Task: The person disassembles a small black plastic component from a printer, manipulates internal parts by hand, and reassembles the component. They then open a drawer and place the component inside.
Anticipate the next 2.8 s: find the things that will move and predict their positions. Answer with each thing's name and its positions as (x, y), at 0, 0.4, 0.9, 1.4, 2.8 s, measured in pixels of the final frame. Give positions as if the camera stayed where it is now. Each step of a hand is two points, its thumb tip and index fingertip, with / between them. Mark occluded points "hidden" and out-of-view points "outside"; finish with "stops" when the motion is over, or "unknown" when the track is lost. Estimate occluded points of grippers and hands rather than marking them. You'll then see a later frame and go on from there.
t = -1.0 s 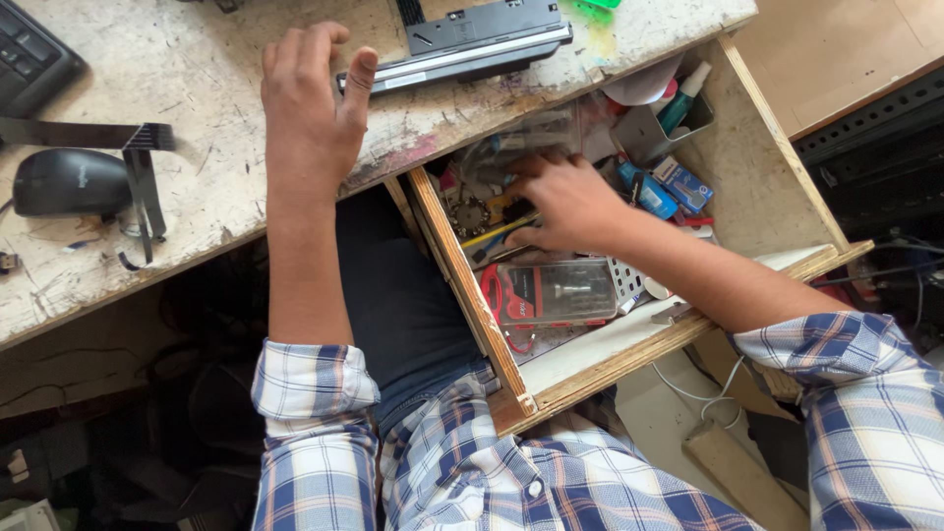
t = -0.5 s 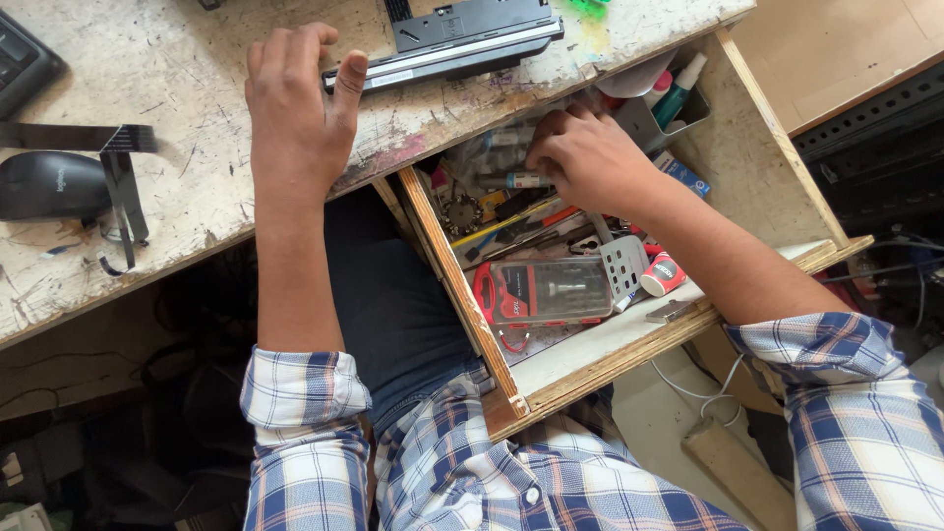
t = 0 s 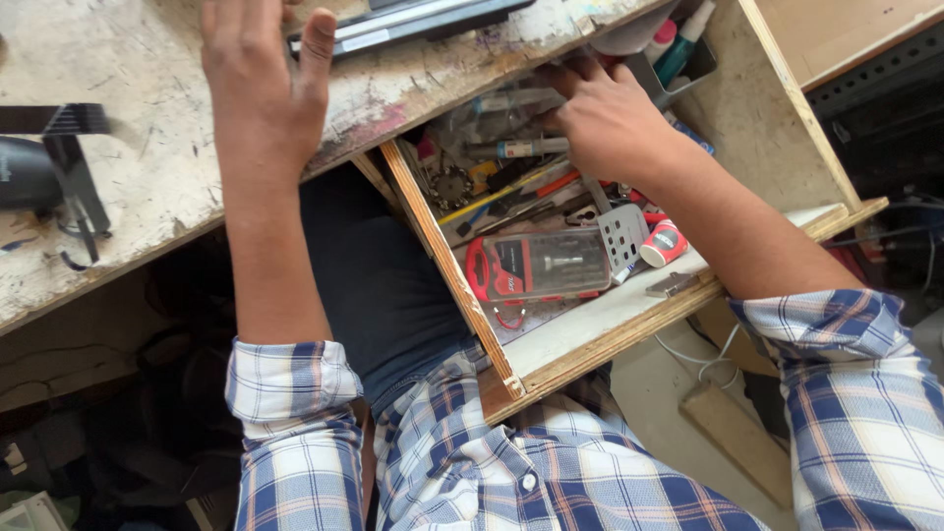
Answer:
clear plastic bag: (513, 112) (512, 111) (540, 97) (503, 109) (476, 108)
left hand: (324, 24)/(303, 40) (334, 36)/(312, 24) (329, 16)/(295, 5) outside (328, 3)/outside
right hand: (583, 136)/(535, 125) (587, 135)/(556, 98) (599, 132)/(607, 71) (550, 129)/(548, 87) (523, 106)/(495, 100)

